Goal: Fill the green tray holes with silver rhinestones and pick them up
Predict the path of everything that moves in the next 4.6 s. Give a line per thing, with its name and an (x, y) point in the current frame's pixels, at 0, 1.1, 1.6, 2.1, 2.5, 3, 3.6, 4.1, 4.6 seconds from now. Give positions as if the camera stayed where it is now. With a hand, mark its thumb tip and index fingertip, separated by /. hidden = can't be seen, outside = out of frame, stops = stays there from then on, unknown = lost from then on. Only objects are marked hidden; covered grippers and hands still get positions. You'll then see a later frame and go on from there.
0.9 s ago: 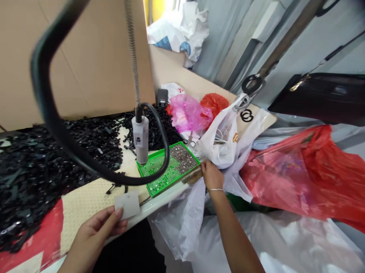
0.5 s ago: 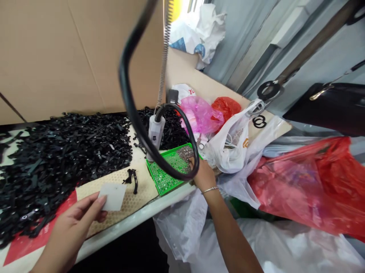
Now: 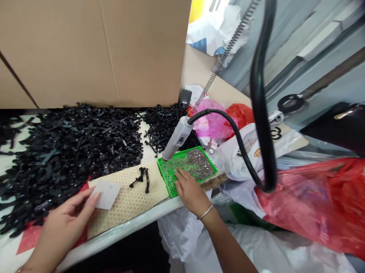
small white square card: (106, 195) (118, 190) hidden hidden hidden hidden hidden hidden hidden
left hand: (101, 197)/(97, 192) (122, 199)/(119, 185) unknown
right hand: (178, 181)/(175, 171) (190, 173)/(184, 167) (170, 197)/(165, 181) unknown

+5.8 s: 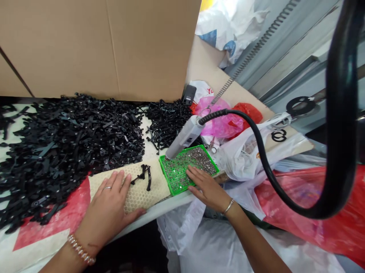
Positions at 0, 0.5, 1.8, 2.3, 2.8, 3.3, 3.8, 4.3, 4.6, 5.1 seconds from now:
right hand: (186, 190)/(182, 173) (180, 189)/(174, 172) (177, 188)/(170, 174) (179, 178)/(173, 165) (179, 190)/(173, 175) (187, 193)/(180, 180) (176, 197)/(170, 179) (169, 180)/(164, 166) (176, 173)/(172, 161) (180, 171)/(176, 162)

